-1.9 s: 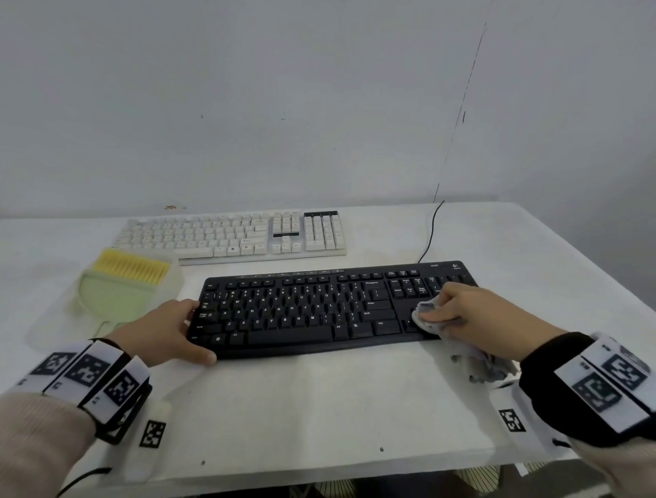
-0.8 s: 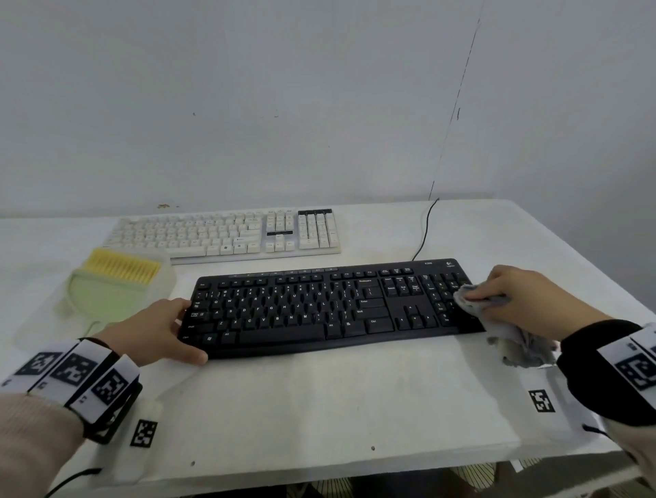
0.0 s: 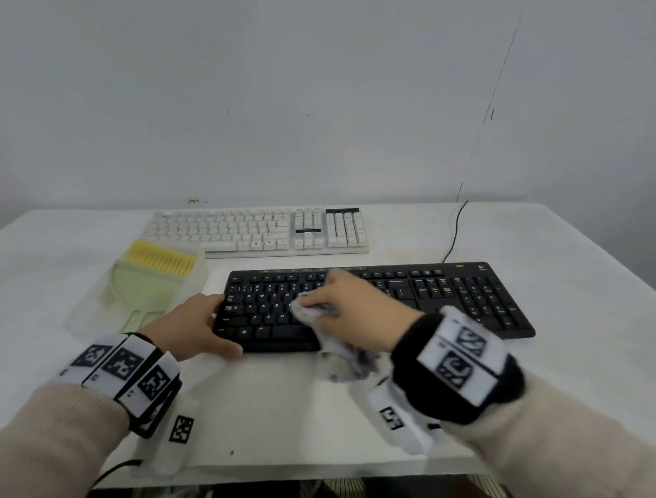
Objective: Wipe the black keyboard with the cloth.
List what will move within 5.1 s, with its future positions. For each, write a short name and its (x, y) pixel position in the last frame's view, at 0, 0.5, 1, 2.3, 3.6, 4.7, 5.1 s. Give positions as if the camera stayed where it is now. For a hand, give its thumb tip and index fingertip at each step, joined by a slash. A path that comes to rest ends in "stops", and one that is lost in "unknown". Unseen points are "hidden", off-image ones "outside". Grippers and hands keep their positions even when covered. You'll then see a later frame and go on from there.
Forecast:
gray cloth: (334, 343) (238, 354) (275, 352) (510, 335) (518, 315) (383, 306) (254, 306)
left hand: (242, 354)/(240, 318) (230, 356)/(232, 318) (226, 350)/(232, 305) (228, 359)/(233, 307) (253, 361)/(237, 318) (251, 361)/(240, 322) (239, 356)/(221, 307)
right hand: (311, 311)/(316, 330) (242, 325)/(233, 295) (270, 374)/(275, 343) (497, 337)/(493, 287) (500, 290)/(498, 282) (355, 268)/(373, 286) (234, 281)/(234, 282)

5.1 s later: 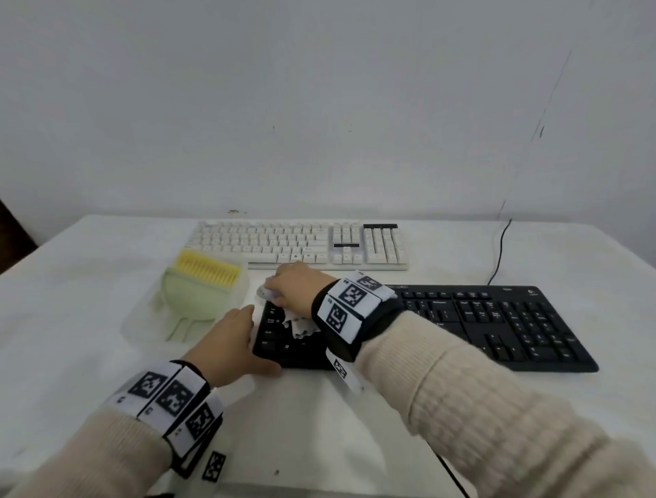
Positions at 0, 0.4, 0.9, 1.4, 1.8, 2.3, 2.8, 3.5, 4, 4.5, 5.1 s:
gray cloth: (295, 320) (289, 322) (294, 350) (295, 375) (327, 391) (346, 401) (316, 352) (155, 294) (143, 295) (148, 295) (110, 287)
green brush with yellow bristles: (198, 287) (198, 287) (198, 287) (198, 287) (198, 287) (198, 287) (198, 287) (198, 287) (190, 285) (191, 275) (142, 222)
left hand: (282, 370)/(264, 319) (282, 370)/(260, 314) (277, 370)/(255, 328) (271, 400)/(252, 322) (302, 411)/(287, 334) (300, 377)/(282, 350) (276, 368)/(269, 309) (179, 297)/(179, 252) (178, 287)/(188, 258) (178, 278)/(192, 252) (110, 209)/(125, 183)
right hand: (277, 294)/(276, 294) (275, 303)/(275, 302) (263, 334)/(247, 335) (277, 361)/(245, 363) (296, 357)/(276, 329) (303, 359)/(295, 354) (304, 306)/(293, 289) (219, 266)/(218, 256) (217, 274)/(215, 265) (222, 277)/(217, 261) (180, 284)/(190, 255)

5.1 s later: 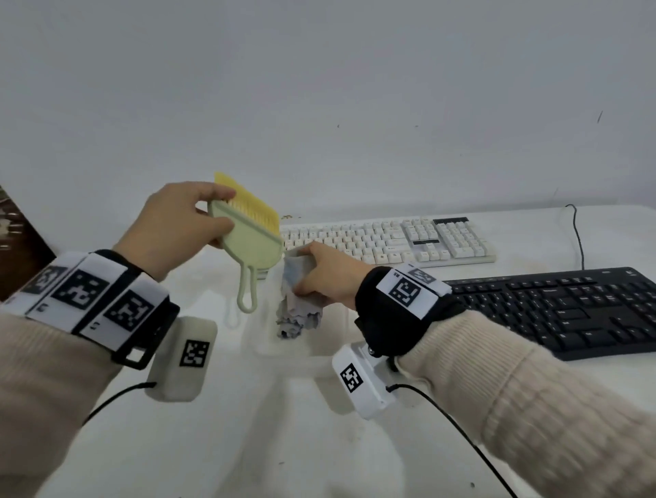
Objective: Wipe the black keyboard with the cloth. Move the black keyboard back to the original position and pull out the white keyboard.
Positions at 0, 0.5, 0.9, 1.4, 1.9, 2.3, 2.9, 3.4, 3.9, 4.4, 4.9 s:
black keyboard: (539, 313) (539, 313) (539, 313) (539, 313) (539, 313) (539, 313) (539, 313) (539, 313) (511, 317) (503, 317) (517, 314)
gray cloth: (298, 301) (307, 329) (255, 347) stops
green brush with yellow bristles: (249, 231) (270, 253) (287, 265) (292, 286) (242, 302) stops
clear plastic container: (300, 333) (300, 333) (300, 333) (300, 333) (294, 326) (242, 326) stops
left hand: (227, 219)/(238, 189) (254, 240)/(262, 213) (274, 253)/(277, 226) (285, 292)/(279, 253) (273, 369)/(261, 270) (208, 390)/(212, 280) (305, 306)/(297, 235) (413, 330)/(391, 269) (511, 375)/(406, 293) (428, 378)/(419, 321) (479, 375)/(446, 316)
right hand: (296, 295)/(292, 263) (313, 325)/(314, 296) (325, 294)/(331, 278) (307, 316)/(330, 278) (297, 366)/(318, 277) (241, 371)/(268, 287) (346, 305)/(358, 273) (520, 306)/(521, 270) outside/(654, 297) outside/(655, 309) outside

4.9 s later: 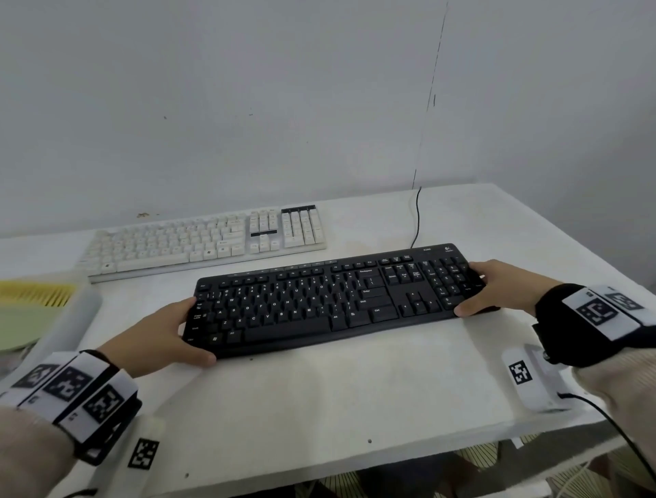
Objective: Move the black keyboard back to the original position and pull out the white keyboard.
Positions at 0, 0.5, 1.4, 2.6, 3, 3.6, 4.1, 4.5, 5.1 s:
black keyboard: (334, 298) (389, 287) (451, 250) (424, 220) (420, 218) stops
left hand: (216, 367)/(225, 310) (292, 346)/(281, 295) (392, 297)/(353, 251) (356, 248)/(328, 216) (353, 245)/(325, 212) (352, 243)/(325, 212) (342, 256)/(326, 231) (280, 289)/(274, 261) (182, 338)/(186, 295)
right hand: (458, 315)/(453, 291) (514, 306)/(503, 281) (559, 261)/(543, 237) (514, 227)/(511, 213) (510, 226)/(508, 212) (510, 226)/(509, 210) (486, 228)/(490, 222) (401, 257)/(413, 228) (256, 306)/(285, 269)

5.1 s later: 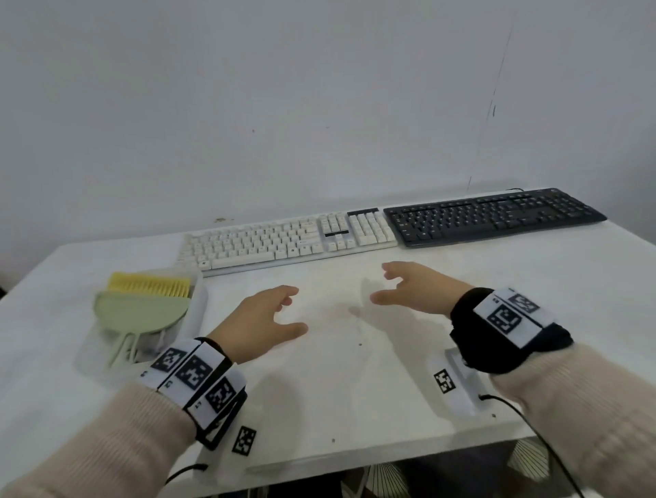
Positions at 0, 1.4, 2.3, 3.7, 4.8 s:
white keyboard: (289, 239) (289, 239) (289, 239) (282, 246) (304, 308)
clear plastic container: (144, 325) (116, 322) (76, 319) stops
left hand: (306, 322)/(299, 285) (59, 370)/(74, 307) (145, 290)/(131, 241) (205, 278)/(177, 263) (200, 362)/(168, 336)
right hand: (367, 295)/(380, 264) (96, 368)/(135, 309) (232, 272)/(262, 242) (364, 255)/(386, 239) (418, 318)/(434, 297)

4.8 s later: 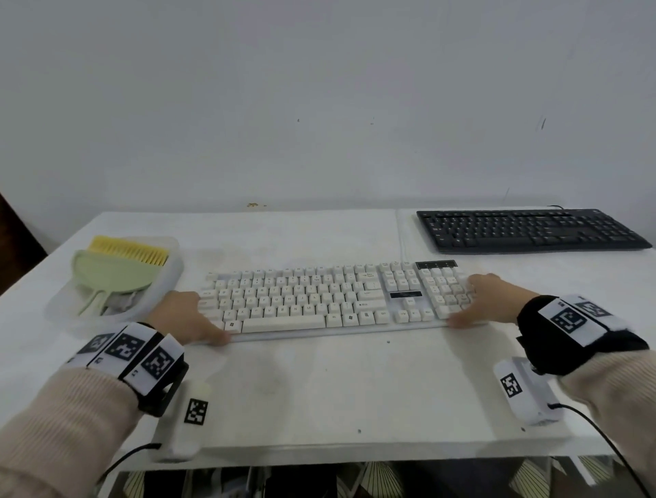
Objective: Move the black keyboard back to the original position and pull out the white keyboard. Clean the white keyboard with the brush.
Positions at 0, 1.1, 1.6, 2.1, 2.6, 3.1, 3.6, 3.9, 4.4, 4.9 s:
white keyboard: (334, 300) (398, 309) stops
green brush with yellow bristles: (118, 267) (118, 267) (118, 267) (118, 267) (118, 267) (118, 267) (135, 251) (133, 247) (175, 208) (320, 224)
clear plastic container: (116, 285) (116, 285) (116, 285) (116, 285) (117, 286) (140, 280) (146, 279) (153, 280) (156, 272) (156, 272)
left hand: (231, 339)/(201, 310) (282, 348)/(261, 311) (277, 345)/(256, 300) (156, 304)/(150, 262) (84, 310)/(99, 270) (101, 309)/(119, 256) (117, 301)/(133, 251) (113, 309)/(130, 247) (153, 289)/(145, 234) (261, 336)/(247, 278)
right hand: (448, 324)/(465, 305) (531, 352)/(529, 321) (502, 326)/(508, 297) (271, 289)/(293, 253) (124, 301)/(159, 274) (145, 297)/(175, 273) (151, 285)/(128, 282) (151, 269)/(135, 268) (196, 194)/(187, 187) (345, 214)/(353, 199)

